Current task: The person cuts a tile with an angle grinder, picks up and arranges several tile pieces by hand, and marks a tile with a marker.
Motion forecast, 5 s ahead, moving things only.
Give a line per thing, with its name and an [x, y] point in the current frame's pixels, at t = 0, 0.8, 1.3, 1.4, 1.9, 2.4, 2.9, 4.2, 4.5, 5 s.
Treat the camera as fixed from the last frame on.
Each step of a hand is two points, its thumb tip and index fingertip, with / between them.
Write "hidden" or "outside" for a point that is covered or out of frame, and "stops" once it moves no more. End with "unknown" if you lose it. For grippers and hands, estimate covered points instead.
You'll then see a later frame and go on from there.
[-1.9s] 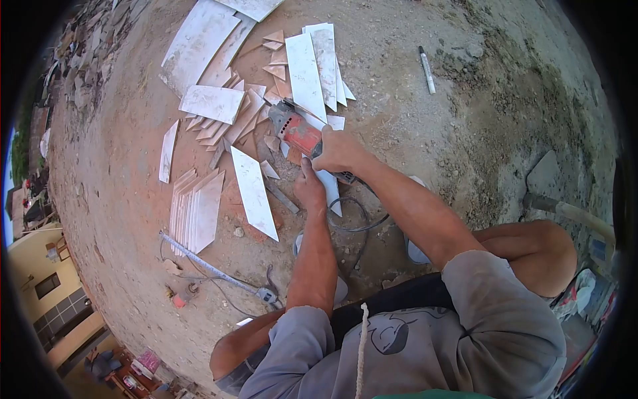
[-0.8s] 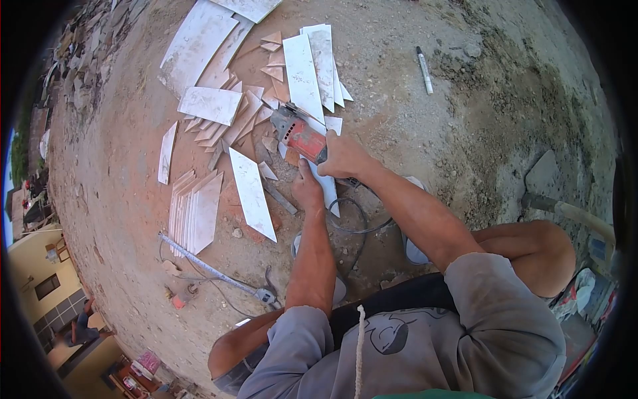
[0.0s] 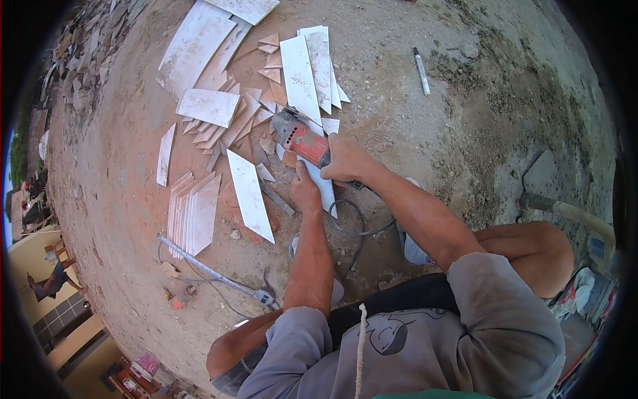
red angle grinder: [306, 144] [310, 146] [310, 146] [312, 147] [315, 149] [318, 150] stops
right hand: [327, 172]/[337, 150] [335, 174]/[340, 152] [335, 174]/[342, 153] [336, 174]/[341, 152] [336, 179]/[345, 153] [337, 180]/[346, 153] stops

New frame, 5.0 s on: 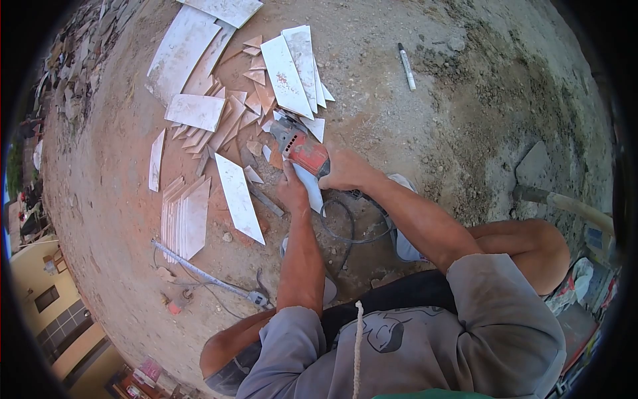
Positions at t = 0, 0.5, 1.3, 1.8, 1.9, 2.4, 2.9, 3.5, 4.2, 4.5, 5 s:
red angle grinder: [305, 152] [295, 146] [330, 136] [350, 119] [341, 123] [328, 130] [371, 82] [370, 51] [374, 53] [375, 53] [385, 52]
white angled tile: [307, 181] [307, 177] [281, 182] [281, 182] [281, 182] [281, 182] [284, 157] [298, 164] [298, 164] [298, 164] [304, 155]
white angled tile: [239, 199] [239, 199] [239, 199] [239, 199] [239, 199] [239, 199] [239, 199] [235, 184] [176, 223] [238, 187] [292, 150]
left hand: [287, 160]/[297, 170] [287, 160]/[297, 169] [270, 176]/[282, 181] [295, 158]/[290, 148] [316, 149]/[303, 137] [329, 151]/[309, 143] [306, 170]/[284, 163] [257, 200]/[221, 197] [198, 231]/[167, 229] [267, 197]/[222, 192] [319, 171]/[279, 158]
right hand: [324, 183]/[331, 154] [318, 173]/[323, 149] [340, 172]/[348, 145] [354, 156]/[359, 136] [347, 163]/[348, 137] [340, 176]/[341, 146] [373, 115]/[392, 95] [368, 80]/[392, 64] [371, 82]/[393, 65] [374, 82]/[404, 67] [391, 92]/[415, 82]

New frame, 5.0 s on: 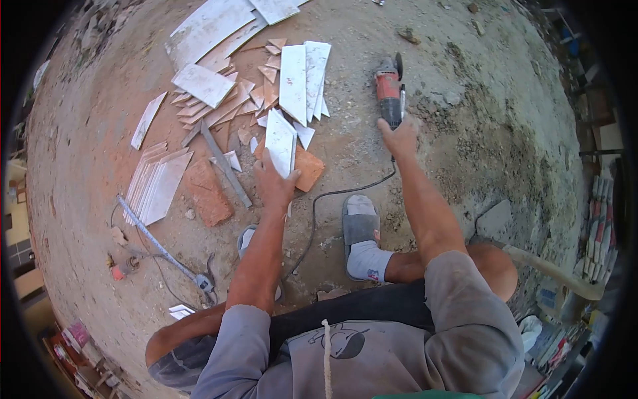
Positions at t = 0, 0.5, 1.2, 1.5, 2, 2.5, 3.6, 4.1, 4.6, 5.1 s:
red angle grinder: [388, 88] [389, 88] [378, 88] [378, 87] [379, 89] [383, 88] [378, 97] [380, 84] stops
white angled tile: [288, 155] [284, 156] [157, 167] [92, 253] [180, 344] [191, 319] [192, 316] hidden hidden hidden
white angled tile: [279, 148] [273, 150] [151, 162] [86, 239] [178, 342] [189, 318] [191, 314] [191, 306] [190, 314] [192, 317]
left hand: [297, 173]/[266, 150] [290, 172]/[263, 146] [165, 189]/[139, 165] [99, 275]/[73, 258] [188, 349]/[175, 351] [202, 323]/[181, 330] [208, 323]/[185, 330] [208, 322]/[185, 330] [203, 336]/[198, 344] [85, 341]/[81, 332]
right hand: [381, 123]/[404, 120] [382, 128]/[406, 114] [372, 131]/[391, 108] [373, 124]/[390, 102] [371, 121]/[392, 113] [383, 120]/[400, 106] [381, 129]/[397, 116] [303, 116]/[310, 99] [251, 119]/[252, 101] [253, 148]/[251, 131]

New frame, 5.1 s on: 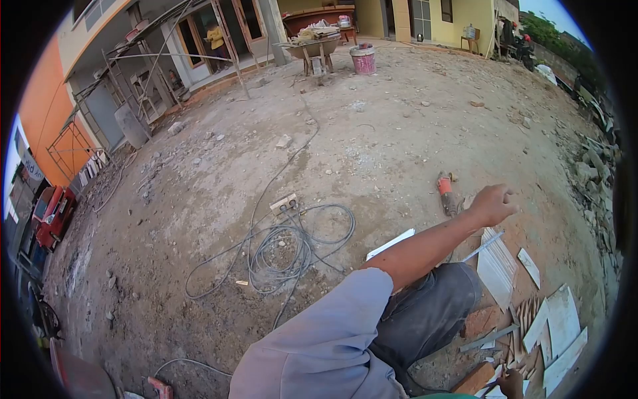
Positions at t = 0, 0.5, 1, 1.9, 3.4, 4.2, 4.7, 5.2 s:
stack of white tile pieces: [508, 394] [508, 394] [508, 394] [508, 394] [509, 393] [512, 386] [530, 389] [573, 326]
left hand: [515, 211]/[507, 195] [522, 290]/[521, 278] [561, 344]/[558, 345] outside [515, 322]/[522, 312] [526, 333]/[534, 326] [525, 323]/[533, 311] [538, 323]/[548, 302]
right hand: [504, 374]/[510, 373] [493, 385]/[505, 369] [517, 379]/[524, 376] [519, 397]/[527, 392] [510, 384]/outside [514, 382]/[510, 391] [534, 388]/[538, 380] [558, 339]/[567, 337]

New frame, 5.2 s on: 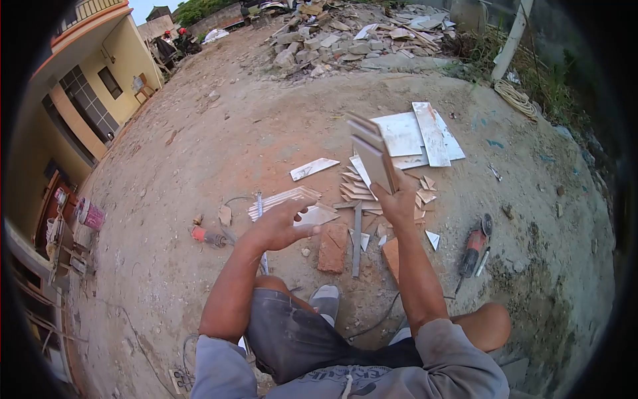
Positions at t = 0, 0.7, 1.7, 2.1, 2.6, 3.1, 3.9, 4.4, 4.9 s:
stack of white tile pieces: [373, 155] [392, 172] [411, 200] [411, 177] [399, 174] [405, 183] stops
left hand: [322, 232]/[313, 201] [291, 236]/[283, 216] [291, 231]/[285, 219] [304, 227]/[299, 213] [308, 228]/[305, 212] [309, 203]/[303, 192] [373, 196]/[350, 200] [421, 185]/[405, 187] [349, 198]/[335, 205]
right hand: [374, 185]/[380, 169] [391, 166]/[382, 161] [408, 195]/[410, 198] [414, 187]/[419, 184] [403, 180]/[410, 175] [435, 187]/[436, 183] unknown

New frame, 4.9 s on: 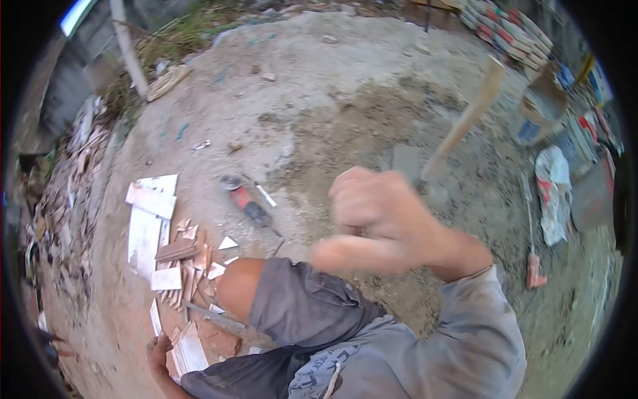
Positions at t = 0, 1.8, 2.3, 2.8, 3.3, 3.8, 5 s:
left hand: [158, 330]/[165, 340] outside outside outside outside outside/[227, 398] outside/[192, 394]
right hand: [313, 267]/[365, 239] [182, 300]/[178, 296] [177, 308]/[173, 303] [188, 324]/[190, 309] [194, 319]/[194, 303] [195, 326]/[198, 308] [191, 319]/[190, 301]

